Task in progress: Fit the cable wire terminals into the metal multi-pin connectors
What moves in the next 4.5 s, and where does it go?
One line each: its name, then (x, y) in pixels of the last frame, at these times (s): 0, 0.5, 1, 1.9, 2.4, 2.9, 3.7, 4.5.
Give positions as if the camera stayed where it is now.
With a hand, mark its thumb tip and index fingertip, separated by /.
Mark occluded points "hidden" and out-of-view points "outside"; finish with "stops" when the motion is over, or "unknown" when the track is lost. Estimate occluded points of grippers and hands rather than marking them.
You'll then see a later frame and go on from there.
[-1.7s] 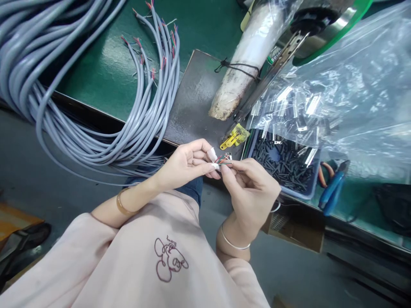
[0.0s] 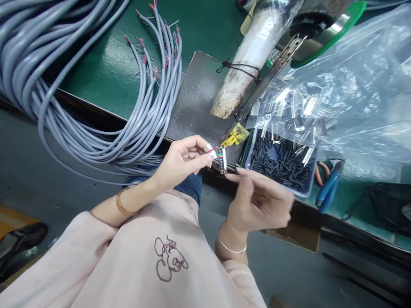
grey multi-wire cable: (204, 154) (204, 149) (202, 144) (201, 142) (202, 141) (202, 145) (203, 139) (202, 145)
metal multi-pin connector: (222, 161) (222, 144) (224, 135) (224, 133) (227, 131) (225, 137) (228, 131) (223, 141)
left hand: (226, 160)/(209, 156) (221, 153)/(208, 152) (221, 141)/(210, 142) (221, 141)/(211, 141) (220, 141)/(212, 140) (218, 147)/(209, 145) (220, 140)/(213, 139) (216, 150)/(207, 148)
right hand: (245, 174)/(250, 174) (224, 161)/(225, 166) (228, 153)/(227, 158) (229, 149)/(227, 156) (231, 147)/(232, 151) (235, 154)/(239, 151) (228, 146)/(228, 152) (269, 171)/(271, 167)

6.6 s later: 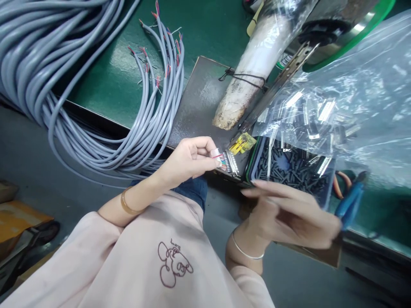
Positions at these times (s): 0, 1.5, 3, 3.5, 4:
grey multi-wire cable: (211, 157) (206, 163) (204, 150) (204, 153) (201, 174)
metal multi-pin connector: (231, 163) (225, 159) (230, 143) (226, 147) (232, 172)
left hand: (226, 168)/(213, 161) (224, 169)/(210, 164) (222, 153)/(215, 152) (220, 156)/(213, 154) (216, 178)/(216, 182)

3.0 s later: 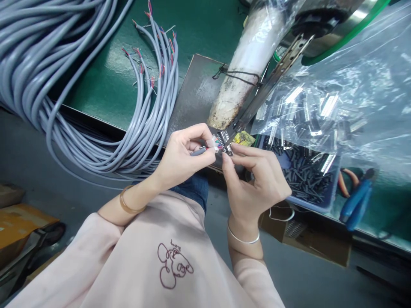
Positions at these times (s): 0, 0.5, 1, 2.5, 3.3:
grey multi-wire cable: (199, 151) (199, 154) (197, 176) (200, 164) (199, 147)
metal multi-pin connector: (225, 143) (222, 147) (228, 173) (223, 164) (227, 144)
left hand: (217, 154)/(210, 153) (216, 157)/(208, 155) (212, 179)/(212, 184) (215, 169)/(210, 169) (217, 146)/(210, 153)
right hand: (224, 154)/(224, 162) (221, 159)/(224, 168) (259, 198)/(252, 208) (273, 201)/(285, 194) (224, 160)/(221, 163)

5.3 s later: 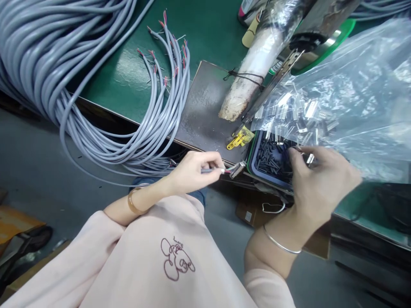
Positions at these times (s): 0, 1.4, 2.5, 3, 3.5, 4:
grey multi-wire cable: (208, 170) (219, 164) (215, 169) (214, 151) (215, 141) (215, 139)
metal multi-pin connector: (238, 169) (244, 157) (236, 163) (231, 143) (233, 129) (240, 126)
left hand: (221, 172)/(221, 175) (222, 172)/(225, 159) (231, 174)/(226, 179) (233, 155)/(215, 153) (231, 143)/(217, 141) (237, 140)/(221, 137)
right hand: (284, 141)/(290, 152) (229, 165)/(228, 173) (237, 159)/(232, 153) (251, 160)/(256, 159) (234, 151)/(235, 155) (236, 142)/(237, 143)

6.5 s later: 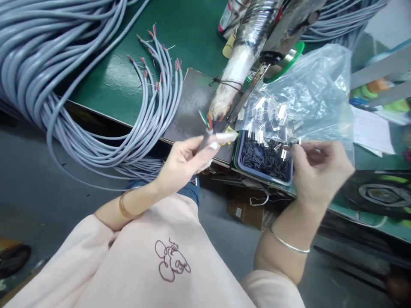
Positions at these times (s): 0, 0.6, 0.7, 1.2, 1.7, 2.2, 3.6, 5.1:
grey multi-wire cable: (205, 141) (199, 153) (202, 158) (199, 182) (200, 170) (212, 159) (207, 155) (201, 151)
metal multi-pin connector: (292, 145) (284, 156) (283, 151) (273, 153) (272, 151) (229, 148) stops
left hand: (227, 145)/(228, 147) (208, 148)/(210, 149) (205, 151)/(211, 152) (213, 168)/(211, 190) (207, 162)/(207, 163) (224, 163)/(214, 160) (228, 157)/(211, 156) (216, 157)/(201, 156)
right hand: (283, 140)/(298, 150) (303, 151)/(307, 158) (298, 151)/(302, 159) (285, 151)/(291, 160) (282, 152)/(287, 161) (229, 157)/(228, 154) (237, 160)/(233, 156) (230, 158)/(234, 160)

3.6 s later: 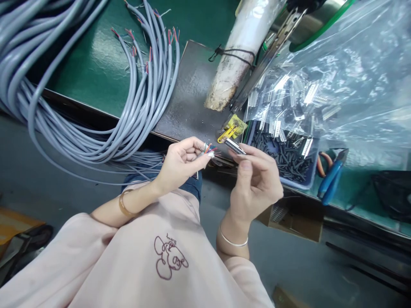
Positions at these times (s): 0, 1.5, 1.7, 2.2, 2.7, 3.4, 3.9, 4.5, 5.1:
grey multi-wire cable: (201, 154) (194, 150) (198, 143) (201, 137) (202, 135) (200, 139) (201, 138) (201, 137) (201, 148)
metal multi-pin connector: (235, 148) (234, 146) (223, 142) (224, 135) (226, 131) (223, 134) (222, 135) (224, 131) (227, 143)
left hand: (226, 158)/(207, 156) (210, 158)/(194, 155) (219, 147)/(199, 146) (219, 139)/(204, 138) (221, 136)/(205, 136) (221, 139)/(204, 139) (221, 139)/(204, 139) (221, 135)/(206, 136) (222, 153)/(212, 142)
right hand: (239, 161)/(234, 156) (231, 158)/(235, 161) (225, 155)/(226, 160) (225, 150)/(226, 153) (225, 146)/(227, 152) (222, 147)/(225, 153) (222, 148)/(223, 156) (221, 144)/(220, 148) (226, 150)/(229, 156)

